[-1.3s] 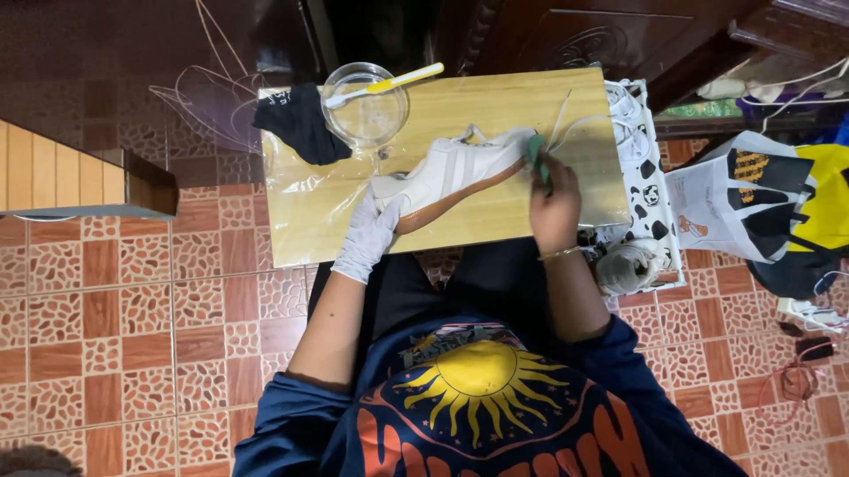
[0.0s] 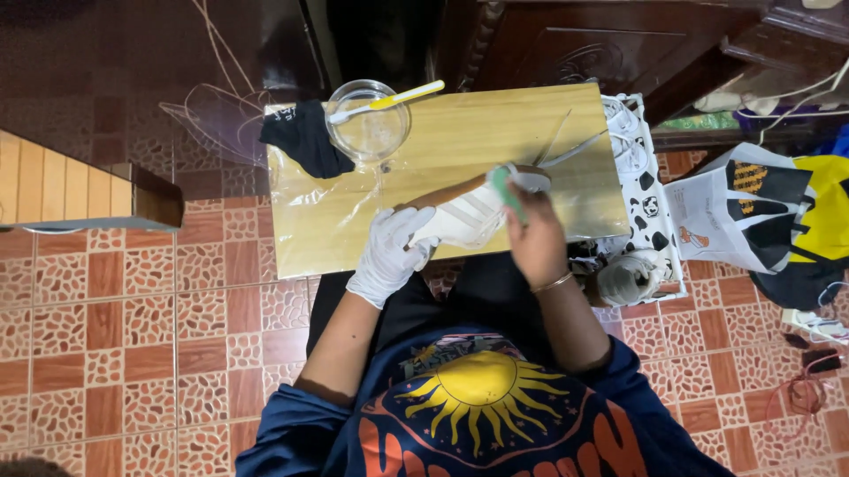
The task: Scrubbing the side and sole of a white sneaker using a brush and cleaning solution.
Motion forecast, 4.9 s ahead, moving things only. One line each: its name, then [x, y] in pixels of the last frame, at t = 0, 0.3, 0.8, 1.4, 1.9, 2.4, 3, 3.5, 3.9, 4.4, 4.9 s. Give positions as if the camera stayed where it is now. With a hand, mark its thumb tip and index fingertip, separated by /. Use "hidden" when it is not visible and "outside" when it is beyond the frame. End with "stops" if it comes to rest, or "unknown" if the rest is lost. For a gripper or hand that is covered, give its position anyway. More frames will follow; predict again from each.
white sneaker with brown sole: [467, 212] [463, 204] [459, 219] [448, 210] [464, 188] [465, 189] [466, 188] [456, 197] stops
green scrub brush: [507, 192] [545, 168] [408, 127] [396, 123] [420, 206] [407, 220] [424, 211] [494, 162] [530, 150] [489, 164] [541, 176]
left hand: [434, 242]/[435, 214] [448, 263]/[434, 238] [433, 250]/[416, 200] [426, 237]/[403, 190] [429, 234]/[397, 188] [426, 233]/[384, 174] [429, 229]/[399, 184] [434, 232]/[406, 191] [439, 232]/[409, 191] [431, 227]/[403, 189] [431, 229]/[401, 190]
right hand: [508, 210]/[511, 184] [552, 180]/[553, 162] [419, 145]/[405, 113] [404, 140]/[390, 106] [430, 228]/[423, 201] [420, 241]/[410, 213] [433, 232]/[428, 206] [497, 183]/[495, 156] [534, 168]/[536, 146] [492, 181]/[492, 150] [546, 183]/[542, 164]

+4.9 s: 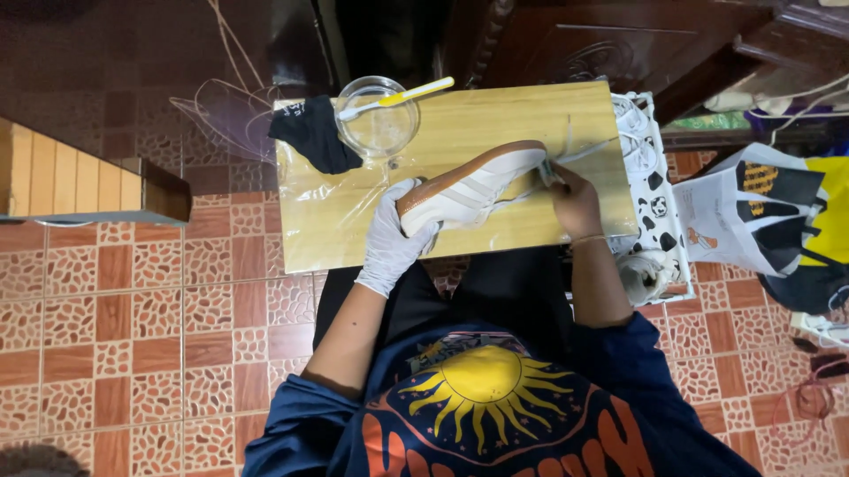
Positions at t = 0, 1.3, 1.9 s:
green scrub brush: [549, 175] [508, 166] [534, 159]
right hand: [554, 182]/[550, 162] [502, 181]/[509, 149] [526, 170]/[538, 142]

